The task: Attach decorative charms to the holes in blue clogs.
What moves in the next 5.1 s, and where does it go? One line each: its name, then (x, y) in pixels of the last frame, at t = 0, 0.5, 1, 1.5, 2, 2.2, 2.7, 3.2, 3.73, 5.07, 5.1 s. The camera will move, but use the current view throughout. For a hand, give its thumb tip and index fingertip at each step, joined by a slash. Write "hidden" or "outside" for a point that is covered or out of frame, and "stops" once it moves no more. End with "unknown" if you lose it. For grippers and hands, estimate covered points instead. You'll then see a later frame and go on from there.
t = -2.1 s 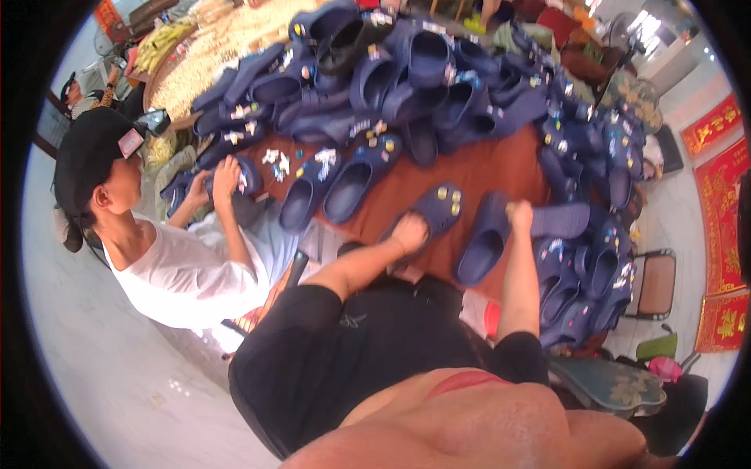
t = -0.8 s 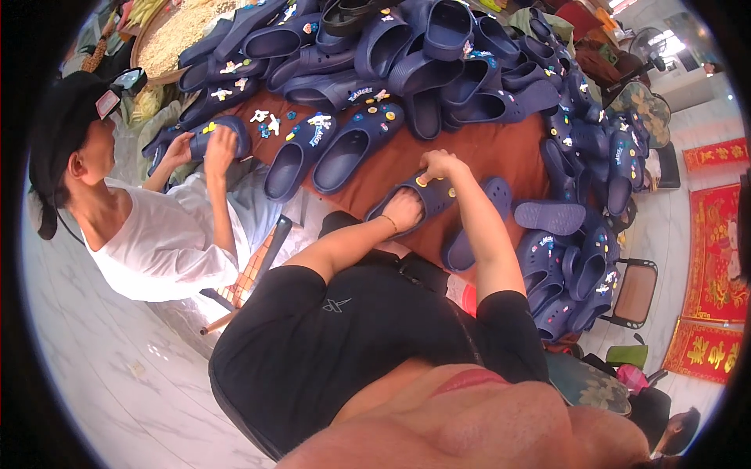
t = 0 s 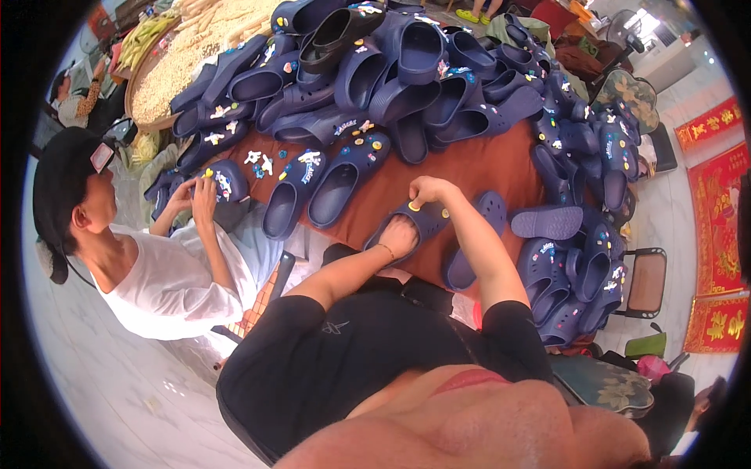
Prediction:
blue clog with yellow smiley charms: (408, 229) (403, 227) (407, 219) (411, 216) (391, 193) (397, 200) (402, 198) (403, 205) (447, 90) (392, 22) (392, 22)
blue clog: (479, 238) (479, 238) (479, 238) (480, 240) (467, 226) (467, 226) (467, 226) (467, 226) (467, 226) (459, 224) (457, 223)
blue clog: (547, 222) (547, 222) (547, 222) (547, 222) (547, 222) (547, 222) (549, 217) (515, 221) (515, 219) (389, 216) (389, 215)
left hand: (418, 238)/(416, 229) (415, 236)/(413, 227) (413, 236)/(410, 230) (405, 238)/(400, 233) (391, 213)/(385, 206) (390, 216)/(388, 205) (399, 214)/(398, 208) (397, 238)/(402, 225) (394, 128)/(397, 105) (376, 222)/(370, 196) (374, 219)/(369, 194)
right hand: (417, 209)/(416, 199) (412, 205)/(411, 196) (441, 213)/(439, 208) (479, 249)/(498, 239) (484, 224)/(502, 218) (518, 217)/(543, 233) (513, 217)/(540, 225) (500, 246)/(517, 241) (498, 246)/(515, 241) (463, 252)/(479, 248) (461, 252)/(476, 248)

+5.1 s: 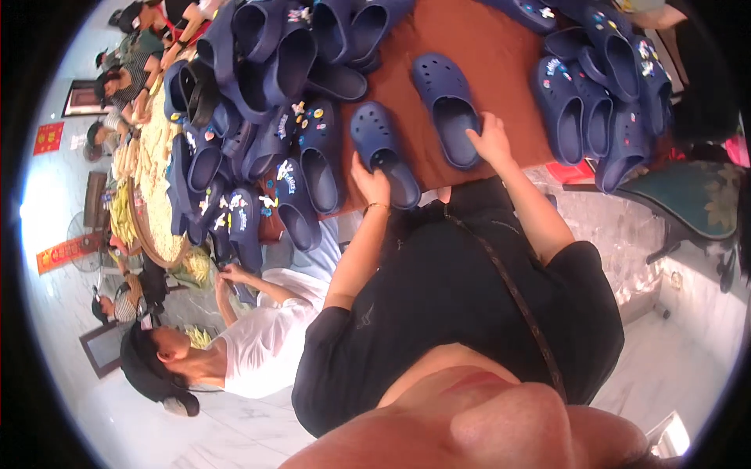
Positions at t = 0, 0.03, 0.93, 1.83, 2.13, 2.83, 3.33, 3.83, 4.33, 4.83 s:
blue clog: (448, 109) (448, 108) (425, 121) (423, 123) (442, 124) stops
blue clog: (559, 108) (559, 108) (550, 106) (479, 112) (502, 125) stops
white and blue lettering charm: (555, 67) (555, 67) (553, 69) (465, 80) (492, 80) (499, 78) (501, 78) (501, 78) (502, 75) hidden
small round pink charm: (542, 84) (542, 84) (538, 82) (464, 104) (485, 98) (491, 95) stops
left hand: (378, 168)/(355, 153) (374, 166)/(352, 152) (456, 180)/(448, 146) (454, 158)/(441, 137) (459, 171)/(451, 149) (465, 169)/(455, 148) stops
right hand: (472, 131)/(485, 116) (471, 132)/(483, 118) (539, 114)/(552, 106) (470, 89)/(480, 78) (499, 85)/(515, 78) (508, 77)/(514, 73) (468, 118)/(466, 114) (461, 133)/(464, 124) (488, 96)/(490, 93) (502, 76)/(508, 71)

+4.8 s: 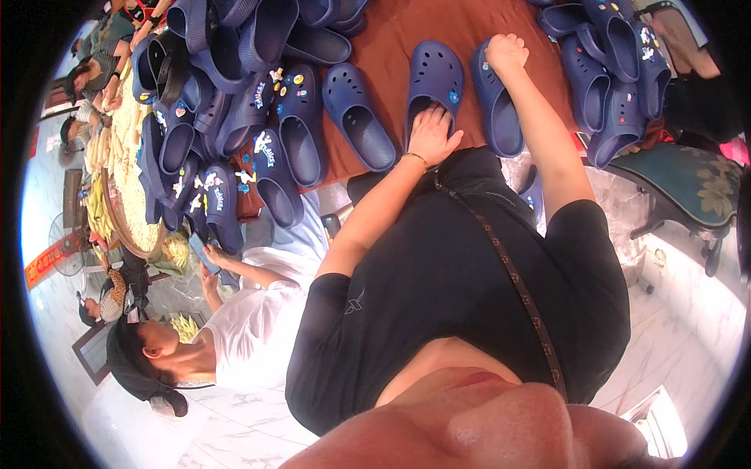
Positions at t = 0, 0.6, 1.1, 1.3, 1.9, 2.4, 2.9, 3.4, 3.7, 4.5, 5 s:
white and blue lettering charm: hidden hidden hidden (466, 45) (440, 54) stops
right hand: (496, 45)/(503, 39) (492, 54)/(500, 45) (490, 44)/(494, 40) (461, 53)/(463, 46) (444, 56)/(436, 39) (467, 40)/(468, 34) (509, 59)/(515, 55) (498, 57)/(501, 55) (457, 78)/(464, 84) (457, 85)/(472, 88) (485, 71)/(490, 65)

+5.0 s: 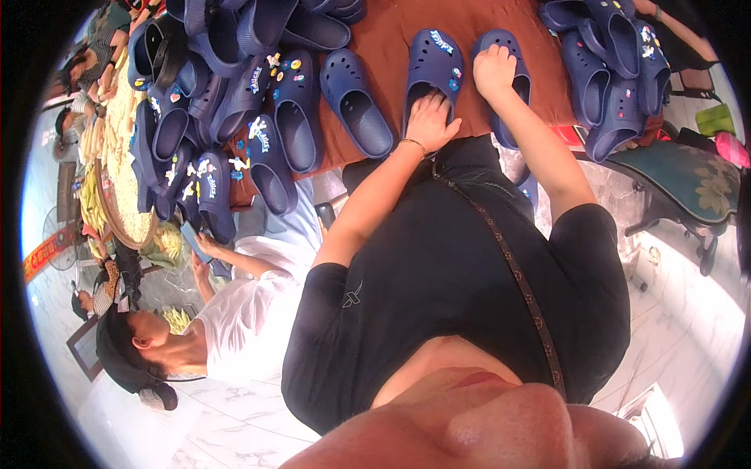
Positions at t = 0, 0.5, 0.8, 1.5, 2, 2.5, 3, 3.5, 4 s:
blue clog: (433, 80) (432, 79) (433, 79) (434, 85) (432, 79) (433, 76) (423, 77) (447, 9) (447, 9)
blue clog: (502, 88) (504, 86) (512, 89) (512, 89) (512, 89) (510, 90) (481, 72) (485, 85) (429, 84)
round blue charm: (453, 84) (453, 84) (453, 84) (453, 84) (453, 84) (453, 84) (446, 70) hidden hidden
white and blue lettering charm: (441, 42) (441, 42) (441, 42) (441, 42) (441, 42) (441, 42) (432, 27) outside outside
small round pink charm: hidden hidden (453, 48) (423, 49) (422, 46) (422, 46) (417, 36) outside outside
left hand: (459, 123)/(447, 102) (459, 123)/(447, 101) (459, 124)/(448, 100) (459, 123)/(446, 101) (459, 124)/(449, 101) (457, 116)/(446, 96) (412, 104)/(400, 83) (407, 22)/(392, 6) (357, 111)/(348, 102)
right hand: (484, 61)/(489, 55) (480, 64)/(482, 64) (456, 53)/(458, 47) (426, 52)/(420, 38) (447, 53)/(449, 43) (520, 109)/(537, 107) (495, 94)/(489, 89) (501, 110)/(497, 104) (454, 98)/(458, 87)

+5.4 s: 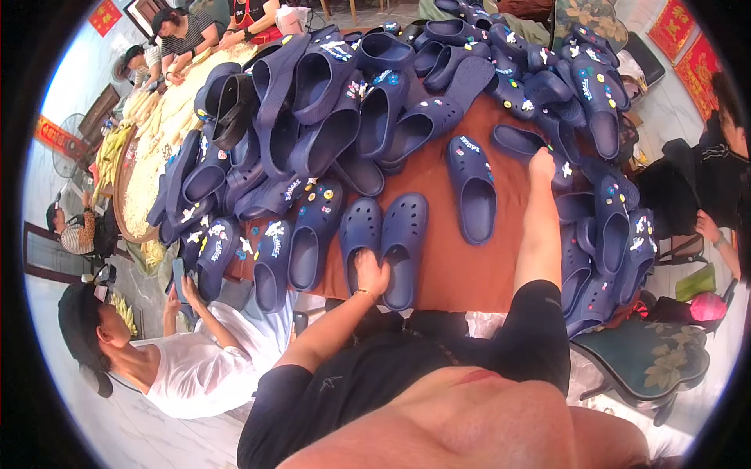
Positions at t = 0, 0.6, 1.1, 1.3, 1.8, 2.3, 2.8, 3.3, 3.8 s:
blue clog: (530, 152) (519, 271) (513, 276) (511, 275) (508, 275) stops
white cartoon figure charm: (567, 170) (523, 223) (517, 228) stops
left hand: (387, 262)/(371, 252) (385, 249)/(370, 238) (387, 254)/(377, 241) (386, 260)/(377, 243) (403, 284)/(402, 268) (430, 264)/(423, 257) (432, 249)/(422, 257) (437, 258)/(421, 265) (435, 256)/(418, 262)
right hand: (541, 155)/(543, 153) (537, 261)/(541, 260) (528, 236)/(537, 236) (538, 235)/(540, 232) (528, 225)/(533, 224) (433, 242)/(436, 242) (429, 245)/(439, 250) (437, 251)/(446, 247) (489, 251)/(492, 248)

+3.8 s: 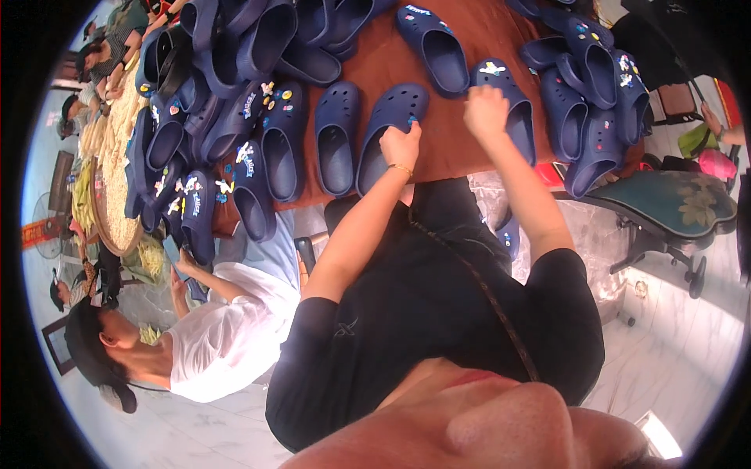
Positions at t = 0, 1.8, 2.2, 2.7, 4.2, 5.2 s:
white cartoon figure charm: (492, 69) (492, 69) (492, 69) (492, 69) (388, 88) (381, 108)
left hand: (418, 122)/(402, 136) (419, 119)/(409, 138) (420, 119)/(410, 138) (422, 119)/(407, 136) (407, 114)/(411, 125) (403, 111)/(410, 126)
right hand: (473, 104)/(475, 101) (416, 94)/(431, 93) (416, 94)/(427, 90) (415, 94)/(416, 84) (403, 88)/(404, 84) (392, 98)/(399, 88)

